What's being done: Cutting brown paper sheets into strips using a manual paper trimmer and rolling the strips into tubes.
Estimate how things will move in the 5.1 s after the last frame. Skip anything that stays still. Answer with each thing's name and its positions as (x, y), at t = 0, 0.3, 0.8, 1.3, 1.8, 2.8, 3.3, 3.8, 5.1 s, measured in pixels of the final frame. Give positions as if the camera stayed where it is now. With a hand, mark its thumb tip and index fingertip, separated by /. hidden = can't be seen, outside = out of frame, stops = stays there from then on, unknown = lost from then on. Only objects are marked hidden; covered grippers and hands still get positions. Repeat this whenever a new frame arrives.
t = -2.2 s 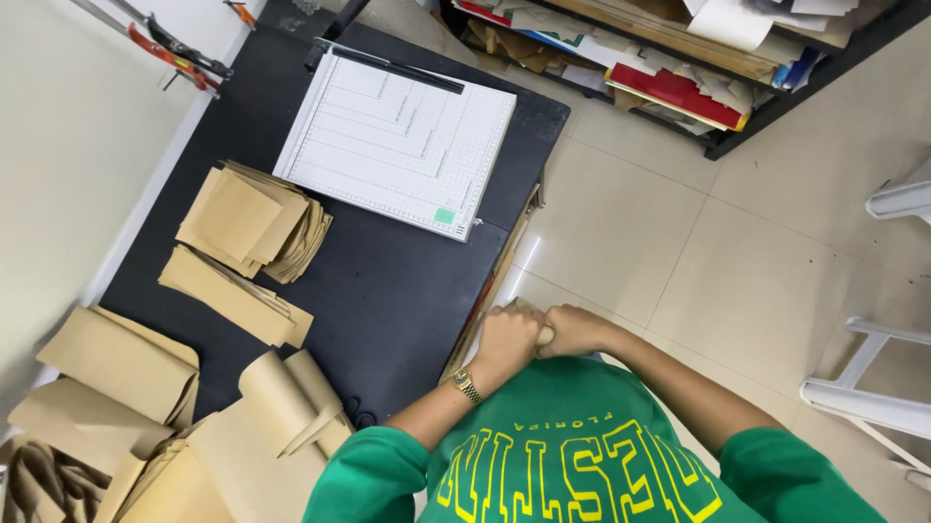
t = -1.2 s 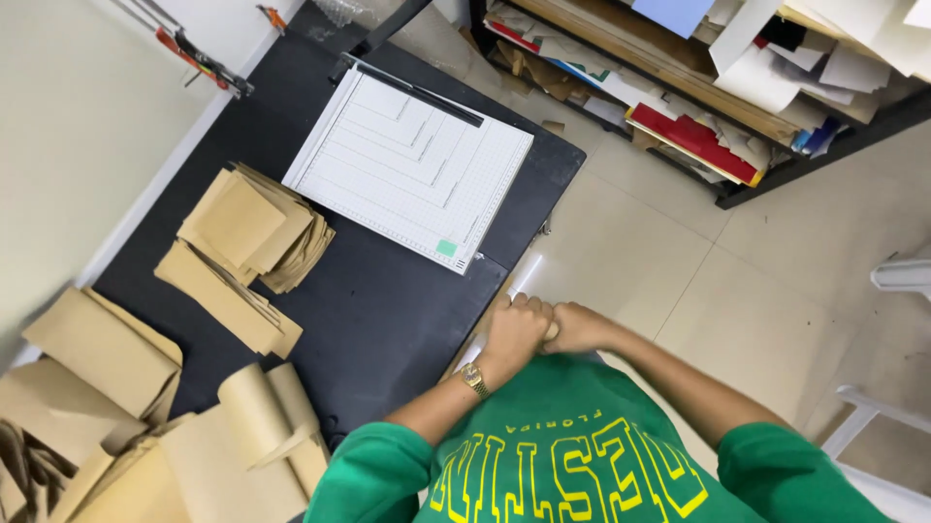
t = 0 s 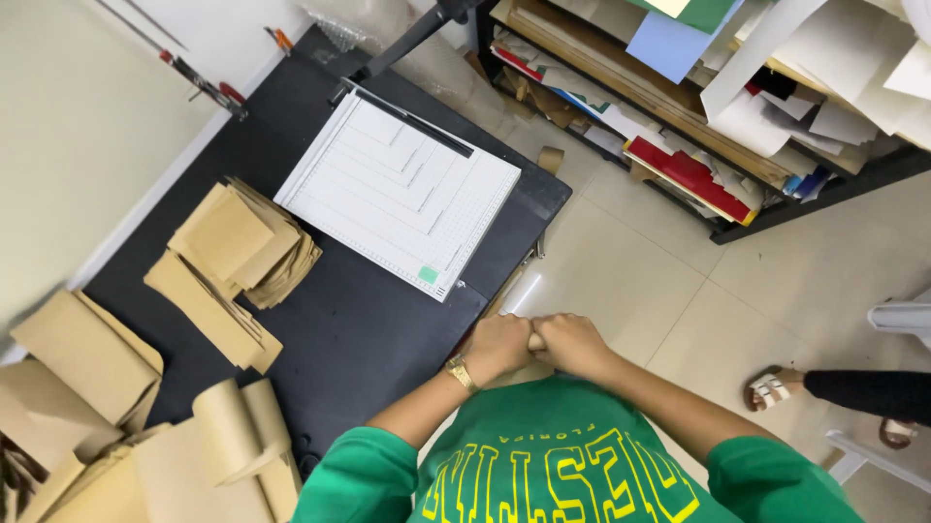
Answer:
brown paper strip: (535, 341) (539, 345) (533, 328) (535, 301) (529, 304) (499, 304) (479, 279) (510, 216) (472, 236)
left hand: (529, 343)/(520, 340) (528, 353)/(522, 345) (528, 349)/(520, 330) (525, 313)/(519, 302) (508, 303)/(509, 303) (505, 324)/(502, 328) (470, 285)/(470, 290) (500, 221)/(502, 221) (482, 220)/(482, 226)
right hand: (540, 353)/(537, 338) (538, 358)/(543, 354) (538, 342)/(536, 324) (547, 313)/(547, 302) (528, 321)/(540, 317) (513, 289)/(519, 292) (483, 295)/(498, 282) (531, 224)/(530, 215) (480, 195)/(449, 190)

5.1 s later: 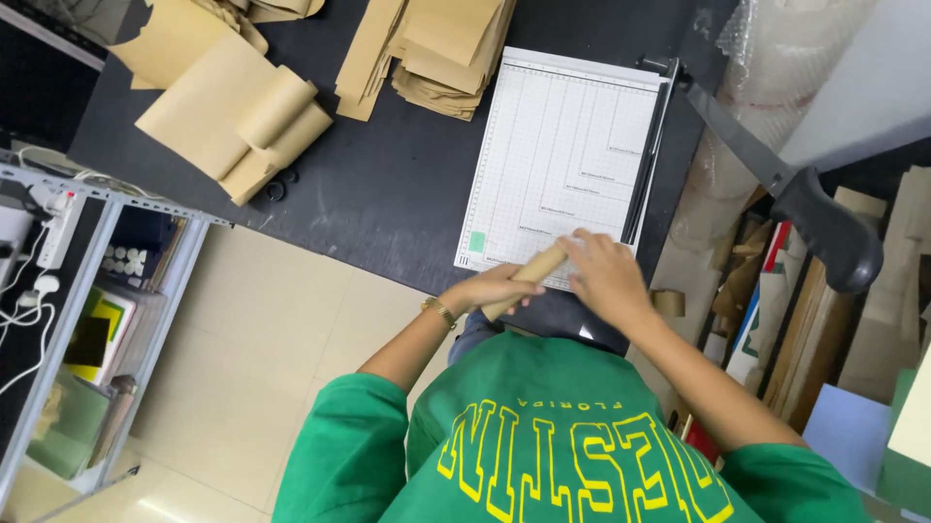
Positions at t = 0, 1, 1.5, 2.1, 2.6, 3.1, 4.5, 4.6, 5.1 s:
brown paper strip: (525, 280) (491, 252) (455, 259) (456, 249) (516, 234) (561, 225) (641, 98) (645, 99) (640, 106)
black paper trimmer blade arm: (775, 177) hidden hidden (719, 34) (719, 34) (719, 34) outside outside (736, 186)
left hand: (543, 288)/(541, 286) (512, 250)/(505, 245) (448, 242)/(471, 243) (449, 237)/(462, 237) (499, 237)/(491, 222) (483, 231)/(486, 208) (646, 133)/(651, 102) stops

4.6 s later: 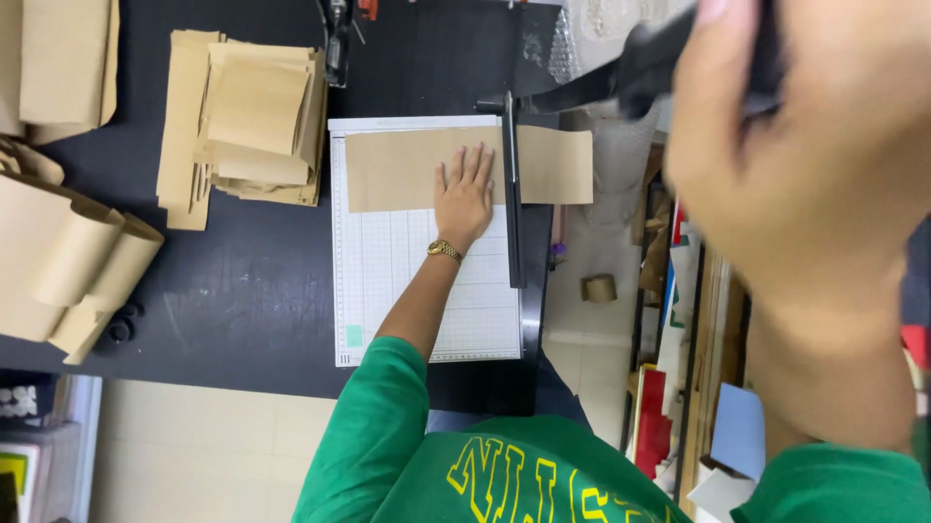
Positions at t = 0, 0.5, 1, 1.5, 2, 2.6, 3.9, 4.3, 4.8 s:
brown paper strip: (465, 167) (465, 173) (427, 161) (427, 161) (427, 161) (421, 163) (486, 159) (489, 160) (493, 156)
black paper trimmer blade arm: (626, 78) (560, 258) (533, 317) (527, 311) (556, 259) (600, 232) (613, 209) (621, 204) (562, 261)
square brown paper piece: hidden hidden (570, 166) (594, 149) (306, 276) (268, 316) stops
left hand: (493, 179)/(491, 146) (488, 178)/(492, 147) (565, 133)/(563, 106) (582, 123)/(578, 124) (281, 272)/(283, 259) (422, 209)/(420, 175) (481, 203)/(496, 170) (480, 200)/(498, 170) (481, 188)/(499, 164)
right hand: (725, 15)/(743, 40) (587, 425)/(583, 367) (548, 468)/(526, 391) (522, 433)/(515, 391) (583, 420)/(564, 380) (701, 401)/(668, 337) (653, 250)/(632, 231) (638, 244)/(639, 226) (561, 415)/(581, 361)

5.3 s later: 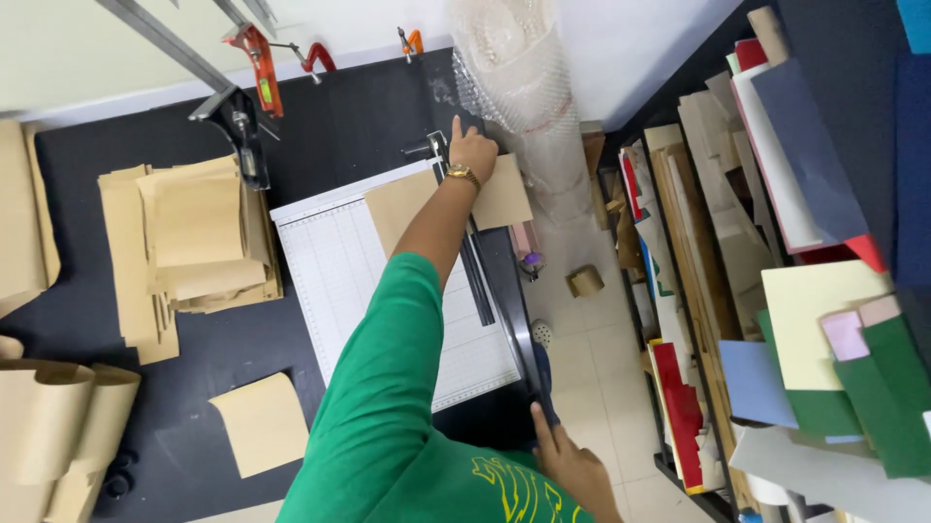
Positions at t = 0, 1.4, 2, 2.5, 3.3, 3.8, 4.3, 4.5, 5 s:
brown paper strip: (400, 208) (426, 303) (431, 325) (434, 310) (271, 415) (237, 451) (230, 388) (233, 400) (252, 404)
black paper trimmer blade arm: (521, 320) (559, 144) (503, 133) stops
square brown paper piece: (262, 424) (262, 424) (262, 424) (262, 424) (263, 425) (220, 464) (217, 401) (221, 412) (243, 414)
square brown paper piece: (503, 193) (439, 340) (434, 338) (442, 324) (257, 422) (223, 461) (220, 398) (224, 409) (246, 411)
left hand: (488, 155)/(487, 160) (416, 315)/(416, 287) outside (394, 498)/(402, 497) (280, 455)/(247, 450) (211, 472)/(212, 462) (200, 441)/(200, 424) (215, 428)/(207, 413) (244, 423)/(211, 406)
right hand: (535, 454)/(536, 406) (645, 165)/(654, 197) (435, 335)/(398, 278) (425, 321)/(415, 276) (269, 401)/(256, 373) (216, 432)/(208, 414) (278, 359)/(276, 343) (274, 394)/(269, 366) (260, 416)/(252, 384)

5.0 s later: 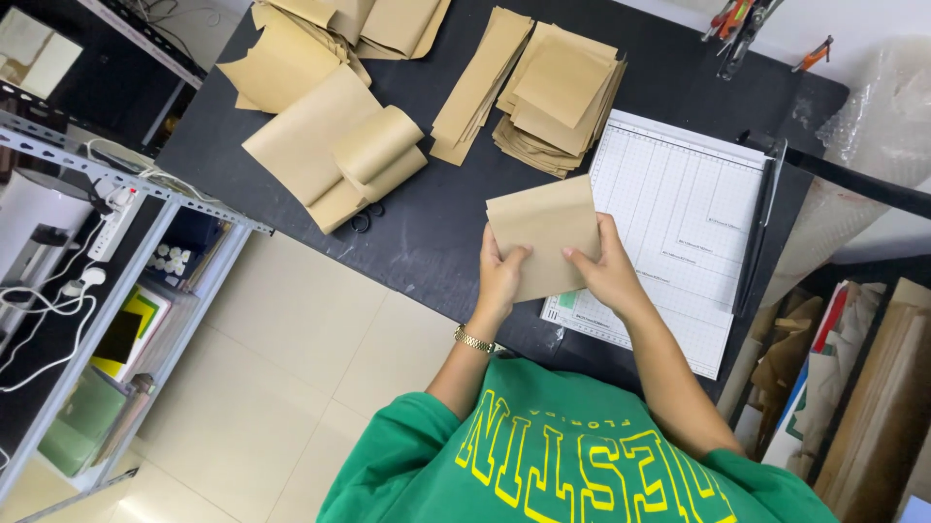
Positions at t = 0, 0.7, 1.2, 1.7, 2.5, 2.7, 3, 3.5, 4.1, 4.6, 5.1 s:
brown paper strip: (544, 237) (564, 67) (562, 87) stops
square brown paper piece: (544, 237) (565, 65) (563, 85) hidden hidden hidden hidden hidden hidden hidden hidden
square brown paper piece: (544, 237) (564, 66) (562, 87) hidden hidden hidden hidden hidden hidden hidden hidden
curled brown paper strip: (375, 145) (375, 145) (375, 145) (375, 145) (332, 109) (390, 192) (542, 329) (583, 439) (539, 498) (548, 459) (547, 464)
left hand: (525, 246)/(510, 216) (534, 67)/(537, 34) (560, 111)/(577, 85) (400, 118)/(333, 105) (283, 161)/(287, 133) (341, 229)/(319, 185) (500, 369)/(480, 328) (567, 517)/(497, 477) (482, 485)/(485, 446) (518, 512)/(497, 483) (535, 517)/(511, 458)
right hand: (567, 246)/(575, 219) (678, 299)/(700, 288) (708, 342)/(729, 337) (714, 329)/(737, 317) (607, 266)/(607, 249) (610, 317)/(611, 285) (583, 426)/(591, 350) (591, 445)/(595, 426) outside/(558, 517) (572, 470)/(569, 450) (554, 508)/(549, 442)

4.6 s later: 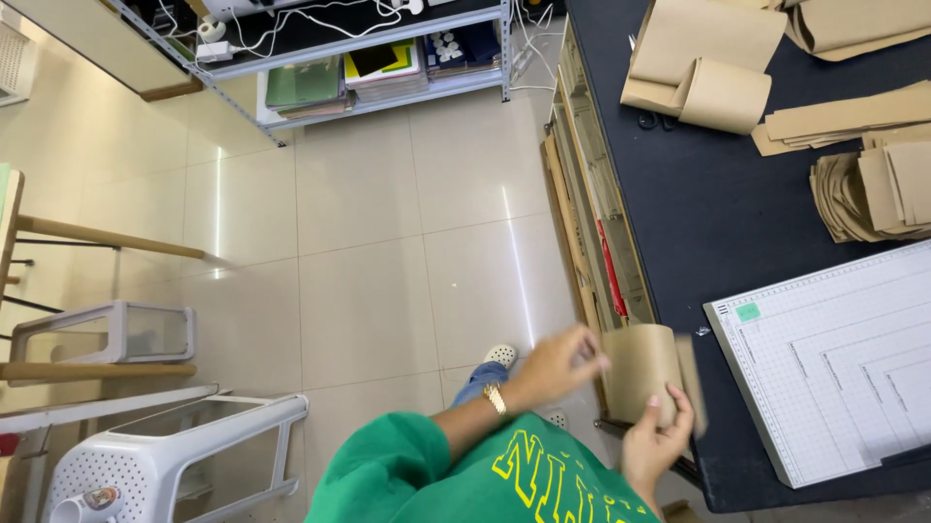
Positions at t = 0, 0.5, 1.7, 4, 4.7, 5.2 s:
curled brown paper strip: (644, 373) (643, 373) (632, 411) (651, 387) (667, 372) (663, 375)
left hand: (607, 368)/(598, 344) (612, 385)/(635, 337) (589, 364)/(600, 366) (670, 364)/(633, 355) (667, 364)/(648, 363) (661, 370)/(667, 363)
right hand: (654, 397)/(667, 385) (623, 399)/(657, 366) (694, 481)/(680, 467) (632, 401)/(641, 408) (651, 369)/(680, 360) unknown

